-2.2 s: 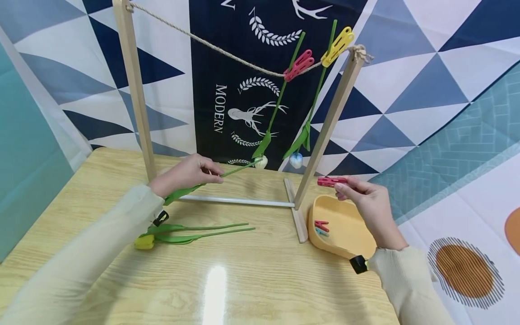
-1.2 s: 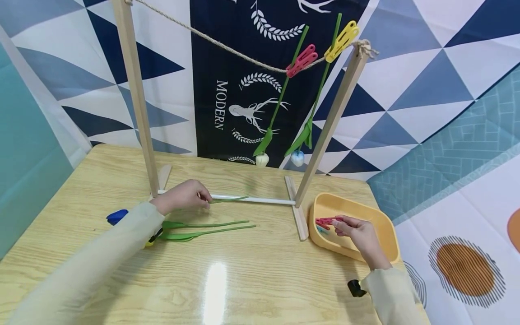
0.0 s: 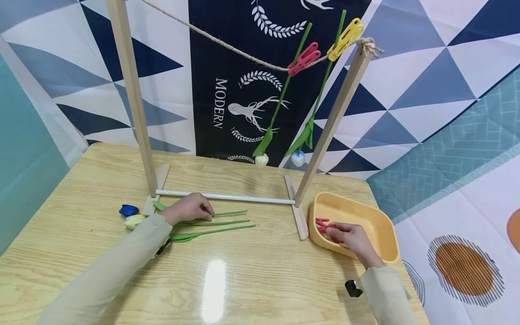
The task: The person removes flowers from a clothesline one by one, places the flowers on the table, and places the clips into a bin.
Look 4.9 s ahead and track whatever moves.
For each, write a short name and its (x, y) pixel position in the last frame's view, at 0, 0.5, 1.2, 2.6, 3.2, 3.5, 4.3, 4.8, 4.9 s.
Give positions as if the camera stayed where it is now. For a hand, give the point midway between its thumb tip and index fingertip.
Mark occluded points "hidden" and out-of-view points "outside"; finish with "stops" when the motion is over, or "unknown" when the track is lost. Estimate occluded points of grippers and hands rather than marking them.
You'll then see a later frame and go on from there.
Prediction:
dark blue tulip: (184, 214) (184, 216) (183, 218) (186, 228) stops
red clothespin: (330, 228) (330, 230) (330, 231) (327, 239) stops
left hand: (222, 218) (222, 218) (221, 221) (223, 221) (238, 184) (254, 154) (279, 113) (294, 99) (296, 97)
right hand: (336, 227) (333, 232) (335, 235) (341, 226) (341, 202) (338, 182) (332, 101) (325, 55) (325, 52)

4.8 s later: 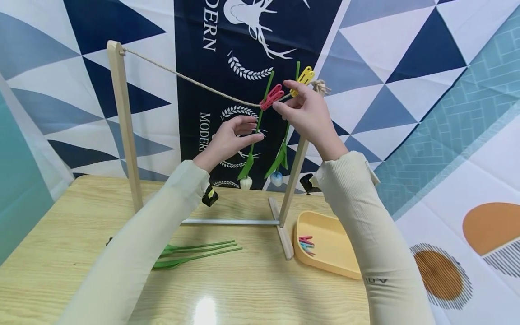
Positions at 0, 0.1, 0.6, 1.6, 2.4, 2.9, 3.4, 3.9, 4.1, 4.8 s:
white tulip: (258, 129) (258, 129) (257, 130) (252, 135) (234, 145) (218, 168) (210, 183) (202, 198) (195, 206) (187, 226)
red clothespin: (272, 97) (272, 97) (272, 96) (272, 100) (281, 95) (293, 124) (304, 175) (312, 205) (312, 213) (313, 230)
left hand: (267, 126) (268, 124) (274, 124) (271, 126) (251, 135) (240, 155) (233, 177) (229, 193) (224, 201) (220, 225)
right hand: (287, 92) (286, 90) (284, 88) (282, 96) (293, 91) (307, 122) (318, 174) (324, 204) (325, 211) (325, 230)

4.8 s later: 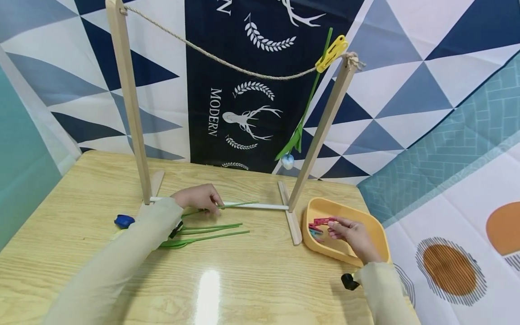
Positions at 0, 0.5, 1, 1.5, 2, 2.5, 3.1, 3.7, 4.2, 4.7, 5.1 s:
white tulip: (196, 211) (195, 217) (193, 218) (194, 217) (194, 219) (203, 228) stops
red clothespin: (326, 221) (323, 226) (321, 227) (322, 230) stops
left hand: (230, 211) (231, 221) (231, 221) (231, 220) (231, 222) (228, 214) (248, 179) (284, 129) (306, 103) (321, 96) (325, 99)
right hand: (338, 221) (334, 225) (332, 226) (330, 231) (331, 233) (335, 228) (349, 188) (372, 113) (367, 41) (347, 38) (347, 48)

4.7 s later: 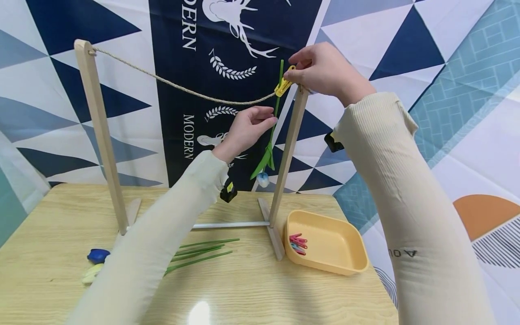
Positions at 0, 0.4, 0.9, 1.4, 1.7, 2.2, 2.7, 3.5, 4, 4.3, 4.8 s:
light blue tulip: (273, 126) (273, 126) (271, 128) (264, 125) (256, 133) (244, 157) (223, 182) (191, 215) (182, 222) (178, 227) (177, 234)
yellow clothespin: (285, 82) (286, 82) (285, 82) (288, 79) (295, 76) (316, 86) (320, 143) (311, 207) (307, 218) (304, 221) (299, 227)
left hand: (283, 115) (286, 117) (284, 117) (278, 116) (272, 123) (263, 149) (246, 175) (220, 209) (215, 217) (213, 223) (212, 233)
right hand: (297, 66) (298, 74) (296, 75) (299, 73) (308, 69) (333, 83) (334, 141) (324, 205) (319, 216) (315, 218) (311, 222)

